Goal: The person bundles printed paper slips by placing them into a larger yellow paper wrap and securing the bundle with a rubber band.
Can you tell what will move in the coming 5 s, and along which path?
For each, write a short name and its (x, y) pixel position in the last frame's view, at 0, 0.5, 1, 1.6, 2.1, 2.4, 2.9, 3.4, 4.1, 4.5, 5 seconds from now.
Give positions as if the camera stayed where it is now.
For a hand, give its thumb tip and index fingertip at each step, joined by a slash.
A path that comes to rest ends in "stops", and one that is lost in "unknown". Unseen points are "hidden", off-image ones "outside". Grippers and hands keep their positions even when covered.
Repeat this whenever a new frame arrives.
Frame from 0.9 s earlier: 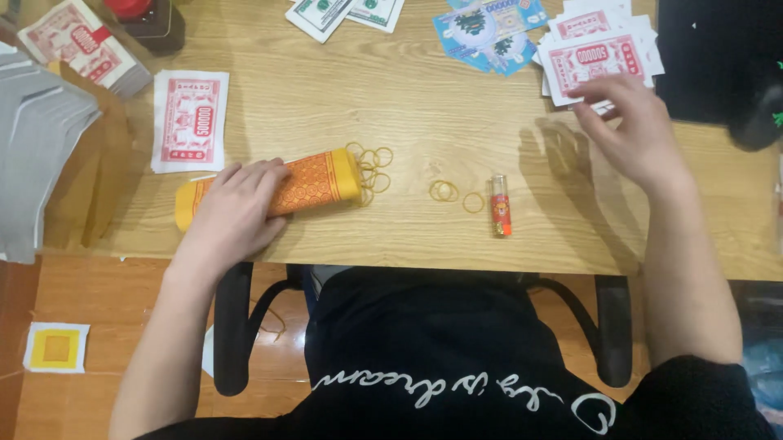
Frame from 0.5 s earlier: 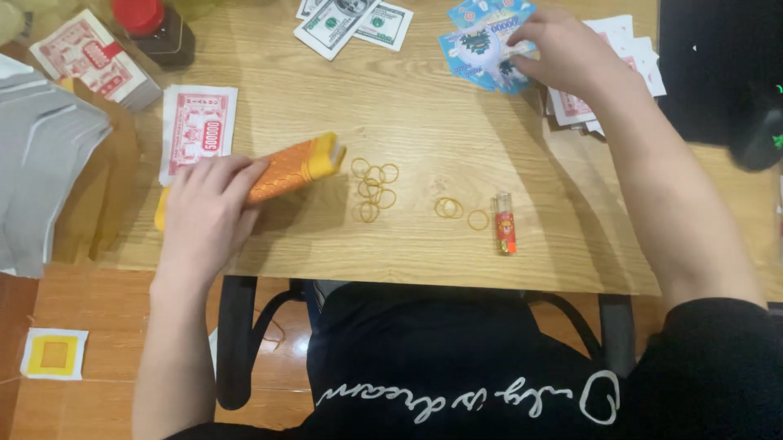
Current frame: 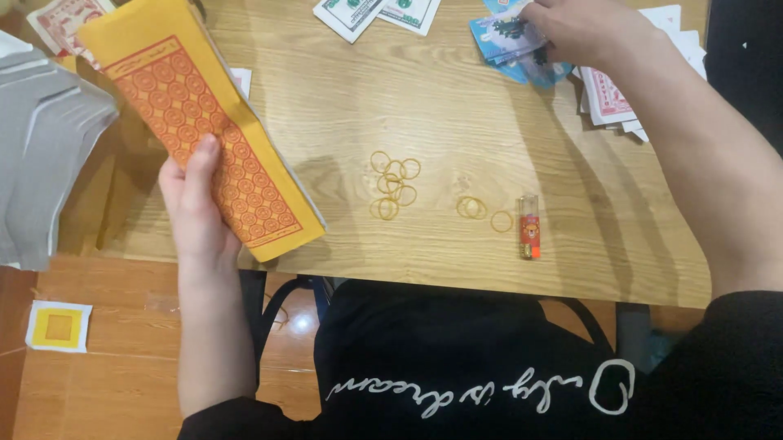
yellow paper wrap with red pattern: (202, 128) (312, 147) (366, 163) (299, 147) (278, 127) (324, 113) (387, 158) (383, 160) (467, 175) (452, 178) (470, 190)
blue printed paper notes: (510, 35) outside (362, 175) (298, 150) (276, 131) (321, 126) (389, 168) (381, 167) (474, 182) (458, 194) (474, 216)
imitation hundred-dollar bills: (351, 13) (351, 13) (351, 13) (358, 4) (363, 33) (369, 61) (427, 128) (414, 135) hidden hidden hidden
red and white printed slip: (615, 90) (615, 90) (615, 90) (615, 90) (615, 90) (615, 90) (615, 90) (627, 85) (502, 173) (490, 187) (482, 221)
left hand: (209, 140)/(214, 130) (306, 139)/(315, 127) (355, 172)/(360, 160) (285, 155)/(290, 147) (271, 136)/(276, 121) (317, 129)/(318, 110) (377, 170)/(376, 144) (374, 171)/(376, 146) (460, 186)/(451, 151) (457, 199)/(439, 154) (470, 214)/(454, 160)
right hand: (559, 49)/(542, 21) outside (385, 182)/(354, 180) outside unknown

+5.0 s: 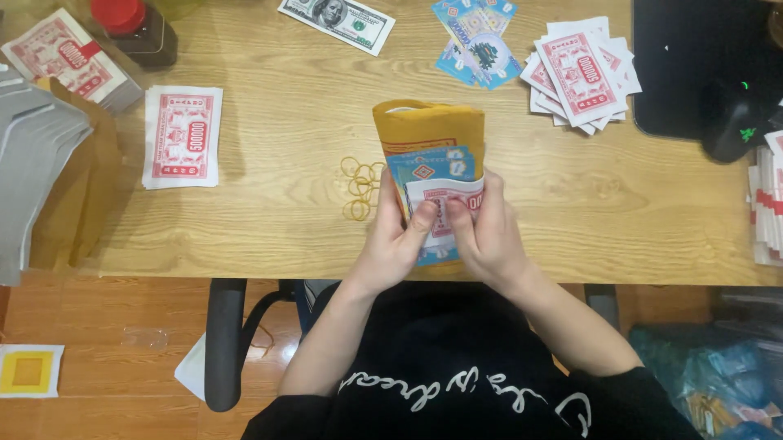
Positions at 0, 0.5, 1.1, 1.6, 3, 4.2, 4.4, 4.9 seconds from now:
yellow paper wrap with red pattern: (432, 181) (344, 178) (341, 208) (398, 217) (467, 216) (572, 161) (566, 102) (539, 143)
blue printed paper notes: (436, 202) (353, 194) (340, 214) (395, 222) (469, 225) (536, 188) (546, 127) (532, 157)
red and white printed slip: (447, 210) (370, 198) (355, 216) (407, 224) (476, 232) (517, 200) (539, 147) (534, 168)
yellow rubber band: (437, 204) (437, 204) (435, 196) (426, 193) (487, 222) (513, 158) (518, 144) (516, 172)
left hand: (434, 203)/(415, 155) (347, 194)/(321, 157) (319, 200)/(325, 171) (379, 204)/(390, 184) (452, 219)/(446, 191) (402, 189)/(412, 195) (476, 181)/(455, 94) (485, 197)/(482, 132)
right hand: (452, 200)/(465, 171) (470, 166)/(456, 143) (441, 194)/(445, 187) (431, 194)/(427, 184) (486, 228)/(497, 187) (554, 175)/(568, 170) (561, 120)/(571, 104) (548, 132)/(541, 143)

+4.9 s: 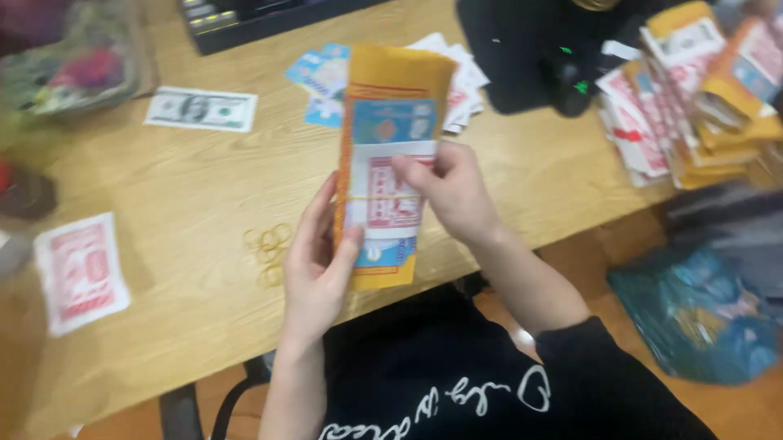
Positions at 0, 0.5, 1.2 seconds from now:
yellow paper wrap with red pattern: (389, 167) (514, 110) (592, 149)
blue printed paper notes: (389, 181) (512, 117) hidden
red and white printed slip: (394, 189) (514, 122) (599, 165)
yellow rubber band: (383, 197) (503, 127) hidden
left hand: (362, 229)/(336, 176) (390, 242)/(381, 198) (270, 267)/(267, 239)
right hand: (394, 156)/(396, 166) (524, 112)/(476, 102) (578, 181)/(615, 126)

